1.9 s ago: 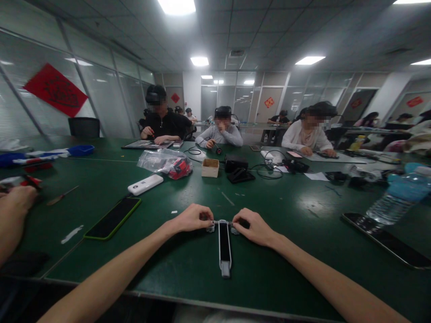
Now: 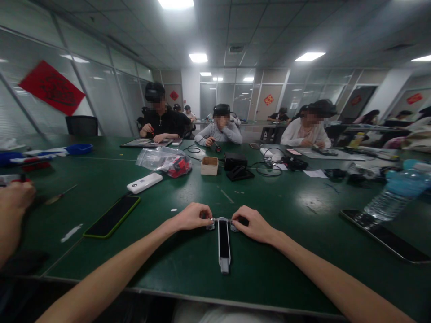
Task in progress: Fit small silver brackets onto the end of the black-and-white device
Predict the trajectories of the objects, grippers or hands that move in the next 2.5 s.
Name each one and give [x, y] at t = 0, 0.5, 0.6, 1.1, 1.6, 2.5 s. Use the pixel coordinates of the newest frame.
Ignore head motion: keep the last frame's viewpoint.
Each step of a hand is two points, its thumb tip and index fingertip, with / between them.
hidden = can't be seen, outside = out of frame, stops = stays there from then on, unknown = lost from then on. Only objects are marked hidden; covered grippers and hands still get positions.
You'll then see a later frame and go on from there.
left hand: [214, 223]/[211, 222] [213, 222]/[211, 221] [213, 222]/[211, 221] [213, 222]/[211, 221] [213, 221]/[211, 220] [206, 207]/[205, 208]
right hand: [234, 222]/[234, 223] [234, 222]/[234, 223] [234, 222]/[234, 224] [234, 222]/[234, 223] [234, 222]/[233, 223] [210, 241]/[219, 225]

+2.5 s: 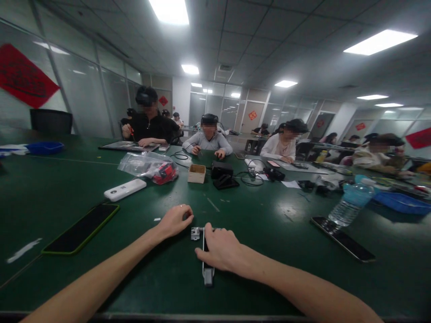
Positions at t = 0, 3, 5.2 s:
black-and-white oblong device: [207, 257] [287, 201] [295, 204]
small silver bracket: [195, 234] [279, 198] [281, 197]
right hand: [196, 252]/[205, 235] [286, 199]/[281, 192] [287, 193]/[292, 197]

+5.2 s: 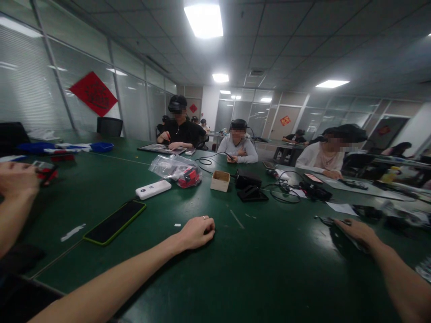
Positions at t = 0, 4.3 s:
right hand: [336, 217]/[343, 223] [341, 225]/[350, 234]

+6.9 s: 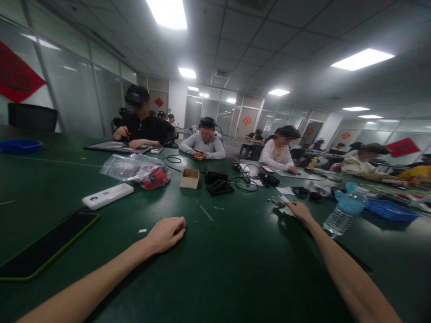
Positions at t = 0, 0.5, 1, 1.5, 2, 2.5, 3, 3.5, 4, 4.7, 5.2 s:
black-and-white oblong device: hidden [297, 212] [297, 211] [298, 213] [249, 217] [205, 246] [204, 248] [202, 253] [200, 253] [199, 256] [199, 256]
left hand: [183, 230]/[182, 231] [183, 230]/[183, 231] [183, 230]/[183, 231] [183, 230]/[183, 231] [183, 231]/[183, 231] [188, 233]/[188, 227] [193, 235]/[198, 224] [191, 230]/[192, 232] stops

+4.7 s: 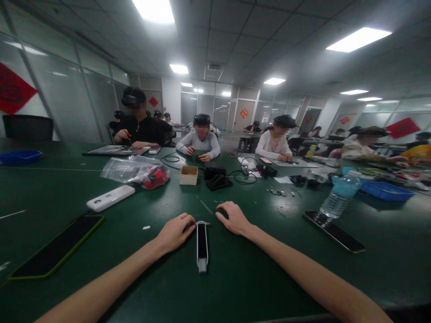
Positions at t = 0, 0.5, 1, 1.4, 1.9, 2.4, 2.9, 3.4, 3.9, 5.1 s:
small silver bracket: [273, 190] [273, 190] hidden hidden hidden hidden hidden [237, 220] stops
small silver bracket: [281, 193] [281, 193] hidden hidden hidden hidden hidden hidden hidden [245, 214]
right hand: [218, 213]/[219, 209] [278, 192]/[290, 194] unknown

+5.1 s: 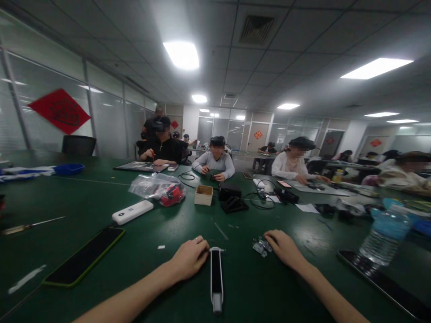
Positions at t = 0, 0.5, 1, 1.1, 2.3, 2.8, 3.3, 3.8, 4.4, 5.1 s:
right hand: [267, 238]/[264, 239] [266, 246]/[262, 244] [264, 247]/[260, 244] [261, 250]/[259, 247] [264, 243]/[262, 241] [267, 244]/[266, 247] [276, 242]/[280, 246] [270, 240]/[277, 247] [271, 234]/[274, 241] [269, 243]/[267, 243]

